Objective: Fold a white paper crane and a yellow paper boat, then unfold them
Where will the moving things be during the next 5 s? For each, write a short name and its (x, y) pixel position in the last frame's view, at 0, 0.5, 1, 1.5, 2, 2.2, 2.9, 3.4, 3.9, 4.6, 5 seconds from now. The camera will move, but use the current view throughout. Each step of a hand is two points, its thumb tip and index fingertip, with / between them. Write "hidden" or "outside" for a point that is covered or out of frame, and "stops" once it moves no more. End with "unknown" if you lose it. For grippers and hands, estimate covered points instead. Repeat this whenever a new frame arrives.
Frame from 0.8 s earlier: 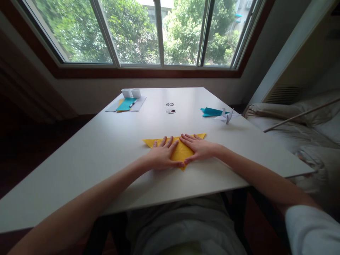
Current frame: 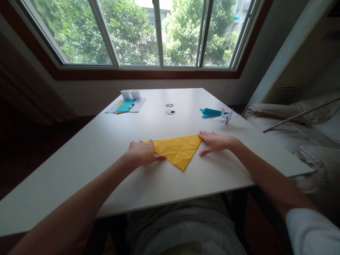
yellow origami paper: (179, 149) (174, 149) (173, 149) (177, 143) (177, 143) (177, 143) (177, 148) (177, 143) (178, 144) (178, 150) (178, 150)
left hand: (167, 156)/(152, 144) (157, 150)/(155, 136) (154, 149)/(154, 136) (156, 142)/(152, 128) (159, 145)/(154, 133) (160, 145)/(156, 137) (164, 154)/(167, 138) (165, 146)/(167, 133) (170, 154)/(168, 139) (172, 156)/(172, 139) (170, 153)/(170, 141)
right hand: (200, 156)/(197, 134) (194, 146)/(190, 145) (194, 155)/(187, 147) (193, 132)/(191, 132) (196, 135)/(194, 134) (195, 140)/(194, 139) (195, 151)/(187, 135) (193, 149)/(189, 135) (188, 150)/(185, 146) (189, 152)/(183, 137) (190, 151)/(183, 139)

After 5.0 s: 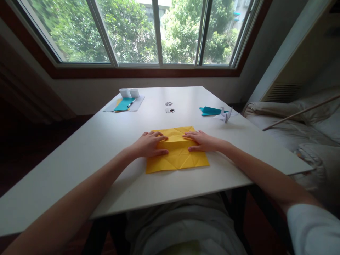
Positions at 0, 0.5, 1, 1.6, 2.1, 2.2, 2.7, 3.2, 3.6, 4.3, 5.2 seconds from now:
yellow origami paper: (177, 149) (176, 144) (177, 144) (174, 138) (175, 139) (175, 140) (173, 139) (182, 157) (182, 161) (177, 127) (174, 126)
left hand: (169, 152)/(169, 139) (164, 141)/(160, 129) (164, 137)/(160, 130) (161, 131)/(160, 127) (161, 130)/(160, 126) (161, 130)/(160, 126) (158, 129)/(156, 126) (160, 138)/(160, 134) (160, 140)/(161, 137) (157, 124)/(157, 114) (160, 126)/(160, 120)
right hand: (189, 150)/(182, 137) (188, 149)/(185, 136) (189, 147)/(186, 137) (192, 132)/(193, 120) (194, 127)/(191, 125) (194, 127)/(191, 125) (198, 123)/(197, 123) (198, 127)/(189, 126) (199, 128)/(189, 132) (198, 122)/(196, 118) (196, 126)/(193, 120)

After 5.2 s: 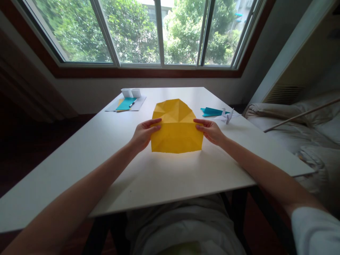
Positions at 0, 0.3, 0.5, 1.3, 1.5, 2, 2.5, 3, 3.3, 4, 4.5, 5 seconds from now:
yellow origami paper: (176, 127) (176, 131) (177, 135) (185, 150) (184, 144) (181, 146) (177, 148) (178, 150) (177, 150) (175, 148) (175, 151) (169, 149)
left hand: (162, 127)/(162, 120) (164, 128)/(163, 122) (164, 128)/(163, 126) (176, 140)/(174, 140) (174, 135)/(174, 132) (176, 139)/(177, 143) (171, 147)/(173, 144) (174, 149)/(177, 141) (177, 159)/(176, 137) (168, 148)/(171, 143) (173, 147)/(177, 144) (180, 151)/(179, 140)
right hand: (197, 126)/(194, 121) (197, 128)/(194, 122) (196, 128)/(194, 125) (192, 145)/(193, 144) (192, 138)/(193, 138) (188, 138)/(189, 138) (189, 142)/(184, 138) (185, 145)/(182, 144) (180, 156)/(177, 146) (182, 151)/(179, 149) (185, 146)/(183, 147) (182, 149)/(182, 149)

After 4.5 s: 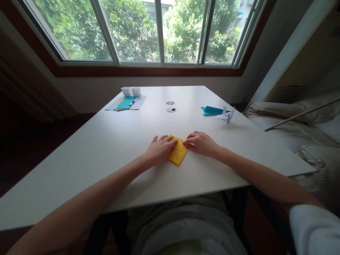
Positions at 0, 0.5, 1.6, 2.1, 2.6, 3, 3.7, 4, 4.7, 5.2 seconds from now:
yellow origami paper: (176, 150) (170, 148) (177, 142) stops
left hand: (174, 146)/(178, 143) (181, 150)/(180, 139) (169, 144)/(173, 143) (171, 145)/(171, 141) (165, 143)/(164, 139) (164, 149)/(163, 149) (177, 153)/(173, 150) (176, 154)/(165, 153) (171, 153)/(158, 153) (168, 144)/(158, 144)
right hand: (186, 145)/(183, 146) (183, 148)/(183, 148) (182, 156)/(179, 153) (188, 143)/(186, 135) (189, 143)/(188, 137) (190, 146)/(189, 145) (186, 147)/(181, 146) (191, 145)/(189, 146) (192, 143)/(196, 144) (188, 144)/(188, 137)

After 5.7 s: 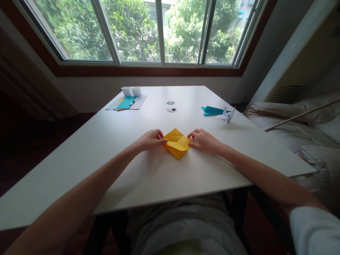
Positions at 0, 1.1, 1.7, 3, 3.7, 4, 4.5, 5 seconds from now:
yellow origami paper: (177, 143) (181, 129) (179, 143) stops
left hand: (169, 141)/(163, 140) (166, 131)/(166, 130) (161, 145)/(167, 145) (167, 142)/(166, 142) (176, 149)/(180, 146) (176, 149)/(179, 146) (170, 147)/(165, 148) (166, 145)/(161, 147)
right hand: (189, 144)/(188, 139) (193, 132)/(194, 130) (198, 145)/(189, 143) (191, 140)/(186, 134) (189, 142)/(181, 143) (189, 142)/(183, 145) (196, 143)/(192, 146) (199, 144)/(196, 146)

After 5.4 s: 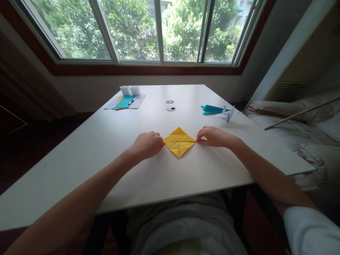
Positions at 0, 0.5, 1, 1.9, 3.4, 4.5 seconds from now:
left hand: (164, 143)/(159, 147) (167, 148)/(163, 150) (176, 160)/(177, 152) (178, 145)/(177, 149) (171, 149)/(178, 150) (162, 151)/(163, 153)
right hand: (199, 140)/(196, 142) (188, 146)/(183, 146) (189, 146)/(183, 144) (183, 154)/(182, 150) (186, 147)/(182, 148) (189, 146)/(182, 150)

